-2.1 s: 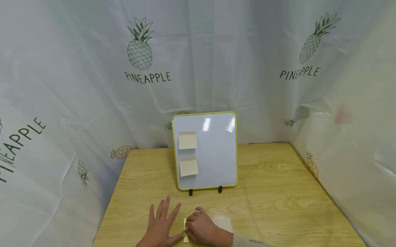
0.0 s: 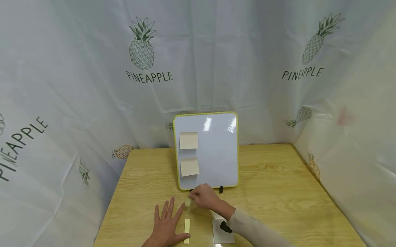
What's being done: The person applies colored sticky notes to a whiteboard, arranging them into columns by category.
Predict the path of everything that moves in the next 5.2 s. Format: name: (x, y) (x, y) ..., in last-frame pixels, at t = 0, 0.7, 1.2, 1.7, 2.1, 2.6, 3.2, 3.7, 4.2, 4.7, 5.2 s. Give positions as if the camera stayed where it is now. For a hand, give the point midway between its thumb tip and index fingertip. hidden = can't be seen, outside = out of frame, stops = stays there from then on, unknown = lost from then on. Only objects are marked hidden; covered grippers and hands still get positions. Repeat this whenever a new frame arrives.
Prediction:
narrow yellow sticky note: (188, 203) (193, 189) (207, 161) (212, 139) (212, 134) (212, 137) stops
left hand: (187, 223) (186, 217) (175, 208) (171, 206) (163, 186) (167, 163) (197, 132) (210, 125) (213, 123) stops
right hand: (193, 204) (195, 189) (209, 164) (215, 142) (216, 138) (216, 140) (216, 141) (215, 143) (215, 144) (213, 146) (210, 149)

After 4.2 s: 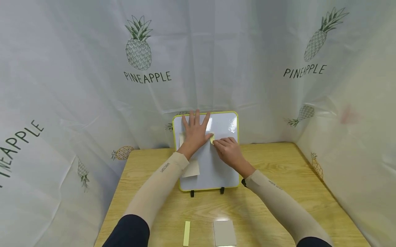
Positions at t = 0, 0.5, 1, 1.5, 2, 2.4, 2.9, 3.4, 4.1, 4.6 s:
left hand: (213, 124) (212, 122) (212, 122) (212, 122) (212, 122) (207, 121) (181, 144) (162, 179) (165, 217) (164, 217)
right hand: (215, 145) (213, 146) (210, 150) (211, 153) (207, 175) (202, 196) (197, 207) (188, 214) (180, 234) (181, 241)

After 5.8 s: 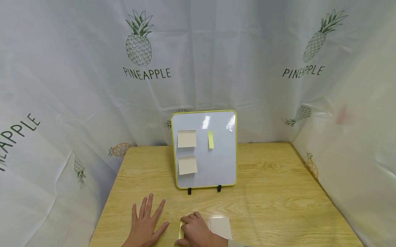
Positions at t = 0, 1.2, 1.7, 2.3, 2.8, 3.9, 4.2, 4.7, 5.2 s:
narrow yellow sticky note: (181, 231) (179, 230) (180, 227) (180, 223) (181, 219) (186, 199) (190, 192) (204, 177) (209, 165)
left hand: (165, 215) (174, 224) (177, 220) (178, 223) (178, 224) (178, 224) (178, 224) (178, 219) (173, 215)
right hand: (180, 244) (178, 234) (178, 231) (178, 222) (181, 217) (186, 199) (192, 193) (205, 182) (212, 170)

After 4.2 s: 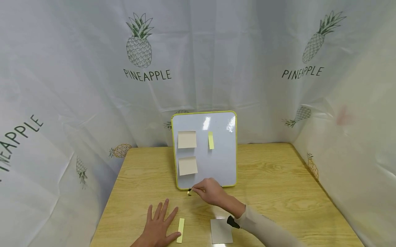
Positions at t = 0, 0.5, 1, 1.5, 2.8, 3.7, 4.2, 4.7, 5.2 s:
narrow yellow sticky note: (190, 192) (203, 177) (209, 166) (211, 159) (210, 163) stops
left hand: (178, 224) (178, 220) (173, 216) (172, 212) (187, 163) unknown
right hand: (192, 194) (205, 182) (212, 171) (214, 163) (212, 169) (211, 171) (212, 171) (209, 172) (209, 177)

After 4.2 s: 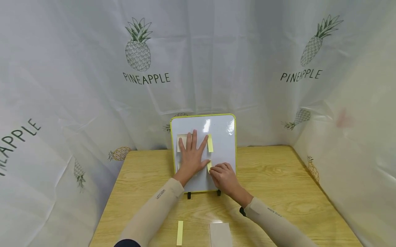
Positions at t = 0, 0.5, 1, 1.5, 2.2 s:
right hand: (211, 174) (208, 175) (208, 180) (208, 179) (210, 186)

